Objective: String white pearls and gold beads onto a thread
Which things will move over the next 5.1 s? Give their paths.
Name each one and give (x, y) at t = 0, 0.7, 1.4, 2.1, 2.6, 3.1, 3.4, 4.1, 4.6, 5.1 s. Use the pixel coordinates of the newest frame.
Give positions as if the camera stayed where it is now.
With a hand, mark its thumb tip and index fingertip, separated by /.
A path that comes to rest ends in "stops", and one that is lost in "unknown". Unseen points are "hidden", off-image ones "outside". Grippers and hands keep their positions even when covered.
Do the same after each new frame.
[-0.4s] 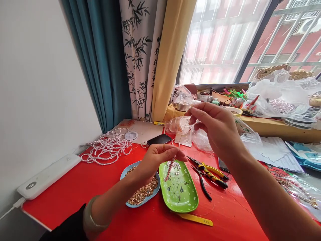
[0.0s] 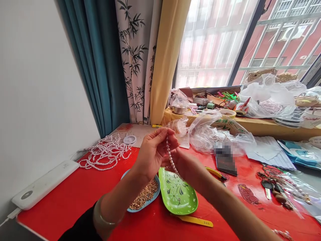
threaded strand of white pearls and gold beads: (171, 158) (149, 171) (144, 173) (143, 172) (145, 167) (150, 168) (151, 166) (156, 168) (158, 166) (158, 166)
left hand: (168, 129)/(173, 132) (137, 118)/(141, 119) (133, 118)/(133, 117) (131, 118)/(129, 114) (131, 118)/(131, 114) (135, 121)/(138, 120) (135, 121)/(137, 121) (142, 124)/(145, 124) (146, 126)/(149, 126) (148, 127)/(151, 128)
right hand: (173, 144)/(162, 154) (158, 180)/(142, 190) (154, 203)/(138, 197) unknown

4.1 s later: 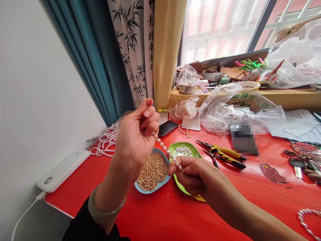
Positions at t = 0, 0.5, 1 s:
left hand: (146, 104)/(149, 101) (151, 105)/(155, 103) (154, 107)/(158, 105)
right hand: (181, 168)/(174, 177) (183, 168)/(179, 180) (182, 169)/(182, 181)

